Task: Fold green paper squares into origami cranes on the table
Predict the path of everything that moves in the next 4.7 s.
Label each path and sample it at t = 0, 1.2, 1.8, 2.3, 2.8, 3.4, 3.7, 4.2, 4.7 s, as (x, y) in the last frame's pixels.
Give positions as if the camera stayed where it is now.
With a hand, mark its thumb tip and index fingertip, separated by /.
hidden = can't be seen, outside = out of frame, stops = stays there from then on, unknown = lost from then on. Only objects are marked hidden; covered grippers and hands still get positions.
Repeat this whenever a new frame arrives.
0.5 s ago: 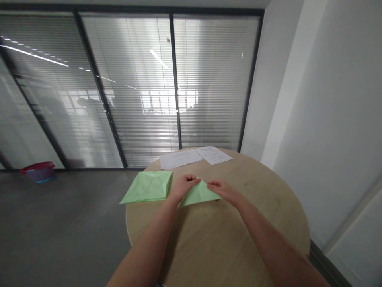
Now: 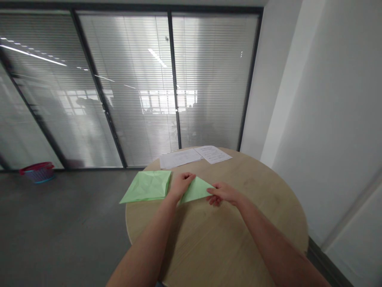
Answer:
green origami paper: (198, 190) (201, 181) (202, 179) (206, 177) (201, 177) (206, 177) (210, 173) (212, 173) (217, 174)
left hand: (196, 175)/(195, 181) (195, 172)/(193, 175) (192, 170)/(192, 175) (194, 170)/(200, 178) (196, 174)/(196, 176) (193, 170)/(195, 174) (204, 178)/(203, 185) (207, 189)/(202, 193) (198, 178)/(197, 178)
right hand: (205, 189)/(207, 195) (203, 184)/(201, 185) (205, 182)/(205, 186) (215, 178)/(208, 176) (211, 175)/(210, 171) (208, 178)/(207, 182) (211, 175)/(210, 179) (213, 175)/(213, 179) (219, 173)/(219, 177)

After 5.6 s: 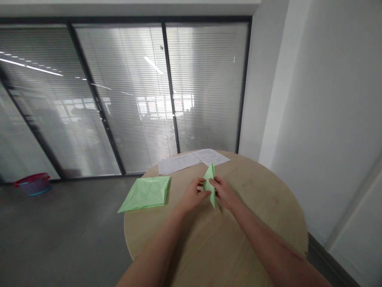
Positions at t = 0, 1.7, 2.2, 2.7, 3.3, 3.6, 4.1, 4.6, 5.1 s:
green origami paper: (210, 183) (204, 177) (207, 186) (206, 187) (203, 190) (204, 191) (209, 181) (204, 194) (205, 194)
left hand: (209, 191)/(207, 182) (203, 188)/(206, 181) (202, 185)/(205, 176) (198, 190)/(203, 181) (198, 182)/(199, 186) (199, 182)/(200, 184) (200, 183)/(197, 191) (197, 180)/(197, 183) (197, 181)/(197, 185)

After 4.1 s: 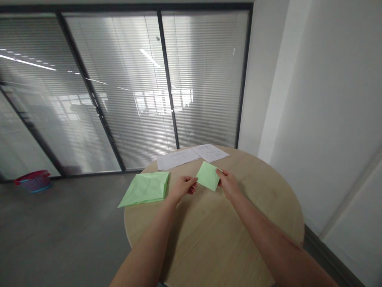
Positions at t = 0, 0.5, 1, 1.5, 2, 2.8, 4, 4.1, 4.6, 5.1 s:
green origami paper: (208, 176) (203, 189) (204, 188) (206, 187) (205, 186) (206, 189) (203, 185) (202, 185) (200, 188) (202, 188)
left hand: (199, 178)/(196, 186) (196, 176)/(196, 179) (196, 176)/(196, 181) (197, 176)/(197, 179) (199, 177)/(200, 180) (201, 181)/(198, 188) (200, 178)/(200, 181) (200, 178)/(200, 182) (200, 178)/(201, 183) (204, 180)/(204, 182)
right hand: (216, 170)/(214, 172) (207, 179)/(206, 183) (208, 178)/(206, 182) (212, 175)/(208, 179) (213, 174)/(209, 177) (209, 179)/(208, 183) (209, 179)/(210, 174) (208, 180)/(208, 174) (204, 182)/(204, 181) (205, 181)/(206, 178)

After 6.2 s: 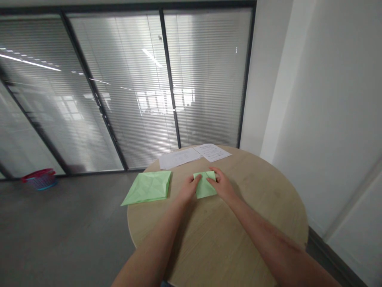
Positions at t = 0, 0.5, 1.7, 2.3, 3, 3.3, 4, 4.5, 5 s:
green origami paper: (205, 184) (204, 186) (194, 180) (199, 183) (203, 188) (206, 178) (207, 183) stops
left hand: (201, 176)/(204, 182) (202, 178)/(203, 180) (192, 172)/(192, 172) (197, 175)/(197, 178) (193, 172)/(195, 175) (201, 177)/(201, 176) (198, 174)/(199, 173) (200, 178)/(201, 174) (199, 184)/(202, 180)
right hand: (209, 179)/(210, 169) (211, 176)/(210, 170) (208, 181)/(205, 179) (204, 193)/(207, 198) (205, 188)/(206, 191) (208, 179)/(207, 183) (209, 179)/(208, 179) stops

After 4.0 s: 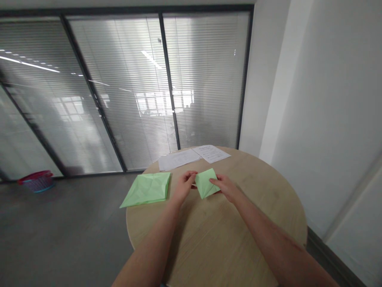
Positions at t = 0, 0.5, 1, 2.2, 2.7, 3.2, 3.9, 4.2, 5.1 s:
green origami paper: (207, 183) (207, 183) (207, 186) (207, 186) (207, 188) (206, 187) (212, 179) stops
left hand: (197, 175)/(198, 174) (200, 179)/(200, 174) (198, 185)/(202, 181) (203, 180)/(204, 178) (199, 179)/(200, 174) (201, 179)/(200, 170) (208, 188)/(205, 193) stops
right hand: (208, 180)/(207, 180) (208, 179)/(206, 179) (208, 181)/(205, 180) (205, 183)/(204, 180) (206, 179)/(203, 182) (206, 179)/(203, 181) (215, 172)/(213, 174) (216, 171)/(215, 174) (213, 174)/(211, 175)

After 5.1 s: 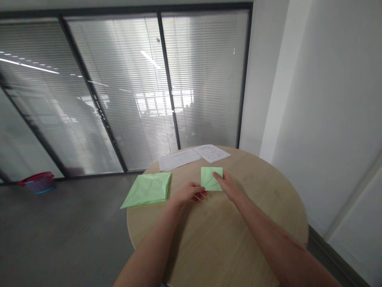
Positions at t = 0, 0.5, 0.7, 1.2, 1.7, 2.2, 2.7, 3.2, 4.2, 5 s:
green origami paper: (211, 179) (206, 190) (204, 184) (205, 187) (205, 186) (206, 188) (206, 190) (206, 189) (207, 184) (207, 182)
left hand: (207, 189)/(205, 195) (204, 184)/(202, 175) (200, 180)/(199, 173) (202, 180)/(203, 182) (200, 177)/(202, 173) (202, 180)/(203, 174) (199, 180)/(203, 176) (202, 180)/(201, 184) (204, 182)/(203, 187) (206, 189)/(202, 193)
right hand: (213, 174)/(212, 174) (205, 186)/(204, 186) (207, 182)/(206, 183) (208, 181)/(210, 185) (209, 179)/(205, 173) (208, 181)/(206, 172) (210, 181)/(205, 181) (211, 178)/(208, 175) (211, 176)/(210, 179) (209, 178)/(208, 182)

